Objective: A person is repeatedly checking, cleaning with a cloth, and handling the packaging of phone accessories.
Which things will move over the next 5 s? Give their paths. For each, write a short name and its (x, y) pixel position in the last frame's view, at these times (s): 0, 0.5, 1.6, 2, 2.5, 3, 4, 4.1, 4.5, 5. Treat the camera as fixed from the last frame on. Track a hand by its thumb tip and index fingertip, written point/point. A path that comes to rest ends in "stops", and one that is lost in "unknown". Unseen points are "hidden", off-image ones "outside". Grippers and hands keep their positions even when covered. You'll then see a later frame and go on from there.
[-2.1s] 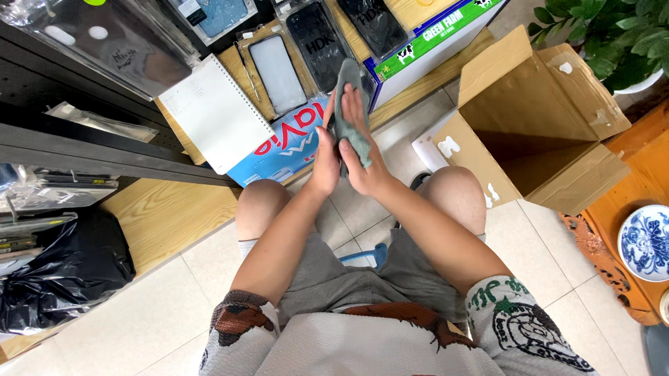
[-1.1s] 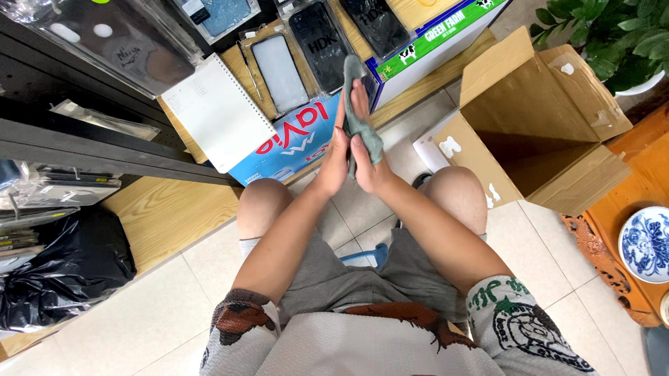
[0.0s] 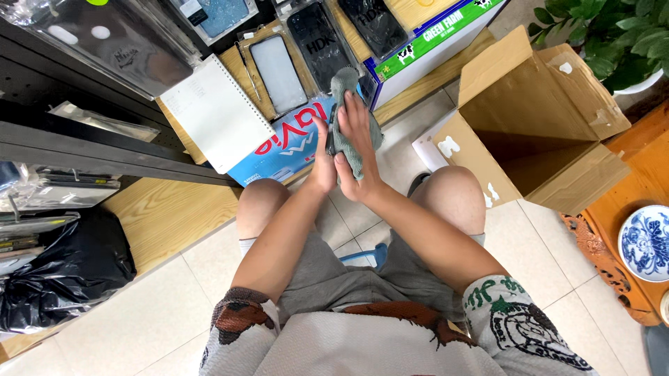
gray-green cleaning cloth: (352, 123) (345, 130) (354, 106) (345, 118) (372, 103) (366, 127) (334, 133) (333, 139) (376, 123) (343, 140)
black phone case in plastic sleeve: hidden (314, 158) (329, 156) (325, 163) (345, 163) (315, 142) (318, 124) (319, 124) (328, 126) (340, 129)
left hand: (321, 113)/(343, 99) (335, 164)/(316, 127) (316, 133)/(338, 116) (308, 124)/(334, 104) (344, 167)/(355, 144) (323, 141)/(311, 120) (306, 104)/(311, 80) (307, 102)/(306, 75) (359, 124)/(359, 89) (341, 112)/(339, 76)
right hand: (338, 153)/(340, 107) (322, 173)/(306, 133) (353, 131)/(348, 91) (332, 151)/(320, 116) (380, 98)/(368, 71) (383, 98)/(366, 95) (324, 135)/(319, 115) (329, 145)/(319, 120) (372, 114)/(365, 83) (336, 151)/(327, 110)

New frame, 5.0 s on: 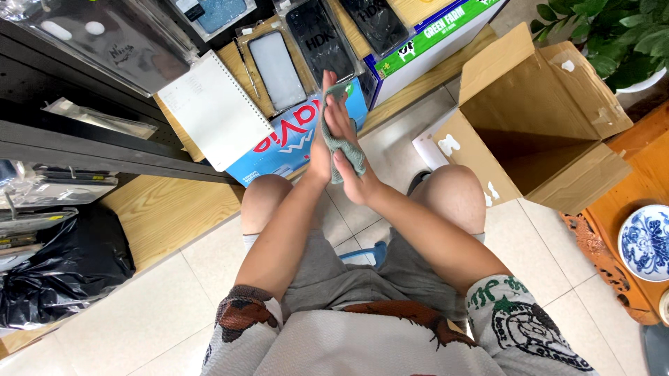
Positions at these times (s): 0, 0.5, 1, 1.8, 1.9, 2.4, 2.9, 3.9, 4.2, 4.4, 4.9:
gray-green cleaning cloth: (341, 138) (367, 127) (351, 135) (356, 124) (352, 111) (360, 112) (354, 132) (355, 124) (354, 124) (359, 118) (361, 152)
black phone case in plastic sleeve: (338, 127) (352, 130) (330, 143) (322, 150) (321, 147) (324, 148) (322, 155) (313, 150) (316, 144) (319, 129) (345, 96)
left hand: (339, 109)/(337, 73) (342, 121)/(337, 82) (329, 133)/(313, 84) (377, 144)/(327, 100) (365, 148)/(327, 100) (312, 158)/(318, 119) (343, 127)/(323, 116) (339, 127)/(321, 114) (344, 131)/(327, 117) (351, 137)/(341, 121) (344, 136)/(329, 132)
right hand: (333, 149)/(324, 107) (362, 127)/(358, 90) (347, 147)/(342, 103) (343, 147)/(331, 103) (346, 139)/(334, 97) (348, 139)/(343, 93) (332, 153)/(321, 113) (329, 152)/(318, 111) (349, 124)/(338, 92) (352, 115)/(336, 96) (368, 116)/(360, 112)

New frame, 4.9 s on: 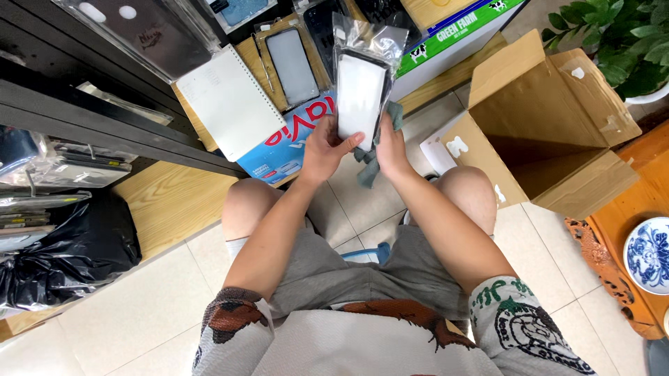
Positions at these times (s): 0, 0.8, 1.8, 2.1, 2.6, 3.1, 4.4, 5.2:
gray-green cleaning cloth: (373, 151) (390, 121) (410, 122) (406, 119) (421, 112) (415, 111) (389, 132) (386, 124)
black phone case in plastic sleeve: (362, 94) (289, 66) stops
black phone case in plastic sleeve: (326, 31) (326, 31) (326, 31) (341, 43) (363, 65) (374, 117) (376, 128) hidden
left hand: (358, 135)/(342, 130) (287, 98)/(283, 97) (335, 82)/(335, 94) (333, 84)/(335, 93) (341, 110)/(337, 115) (356, 144)/(347, 116) (375, 167)/(379, 123) (375, 155)/(385, 118)
right hand: (382, 116)/(374, 112) (391, 86)/(391, 90) (420, 86)/(421, 94) (413, 84)/(413, 90) (431, 74)/(435, 77) (381, 103)/(400, 98) (383, 114)/(388, 79) (388, 118)/(391, 80)

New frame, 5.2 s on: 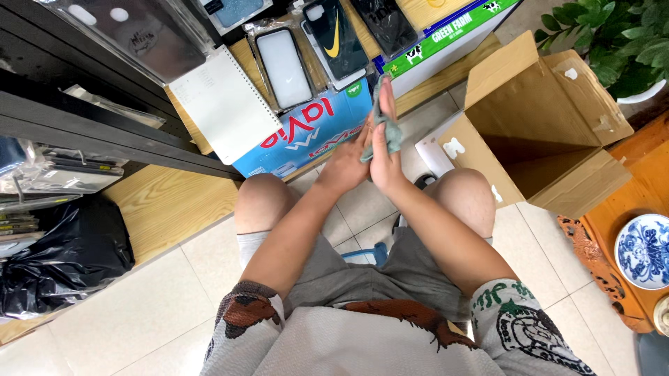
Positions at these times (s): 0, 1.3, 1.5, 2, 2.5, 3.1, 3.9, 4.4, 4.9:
gray-green cleaning cloth: (383, 127) (354, 133) (364, 130) (391, 114) (366, 125) (408, 107) (397, 117) (386, 129) (413, 109)
left hand: (370, 157)/(381, 120) (351, 152)/(353, 132) (358, 156)/(359, 141) (371, 159)/(380, 135) (365, 155)/(364, 138) (371, 165)/(400, 138) (354, 146)/(352, 88) (372, 168)/(376, 128) (356, 132)/(338, 83)
right hand: (384, 121)/(387, 83) (347, 147)/(339, 106) (358, 136)/(352, 96) (395, 112)/(391, 74) (365, 134)/(357, 94) (432, 95)/(414, 66) (415, 92)/(410, 63) (387, 119)/(384, 77) (447, 95)/(444, 63)

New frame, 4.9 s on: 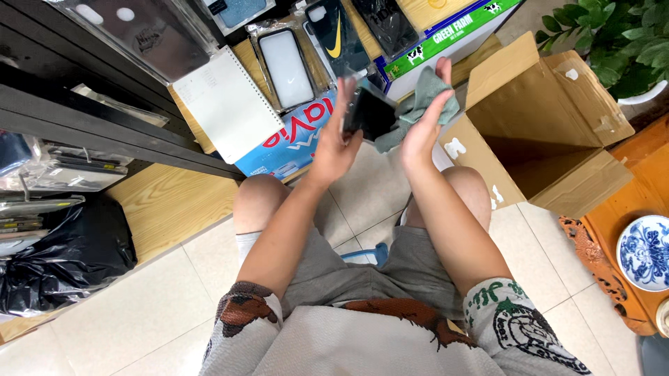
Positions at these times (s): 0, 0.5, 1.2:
gray-green cleaning cloth: (416, 108) (389, 130) (352, 136)
black phone case in plastic sleeve: (369, 113) (382, 110) (331, 149)
left hand: (359, 130)/(341, 81) (344, 114)/(371, 93) (325, 123)/(314, 109)
right hand: (449, 94)/(446, 62) (396, 119)/(393, 76) (344, 186)/(327, 136)

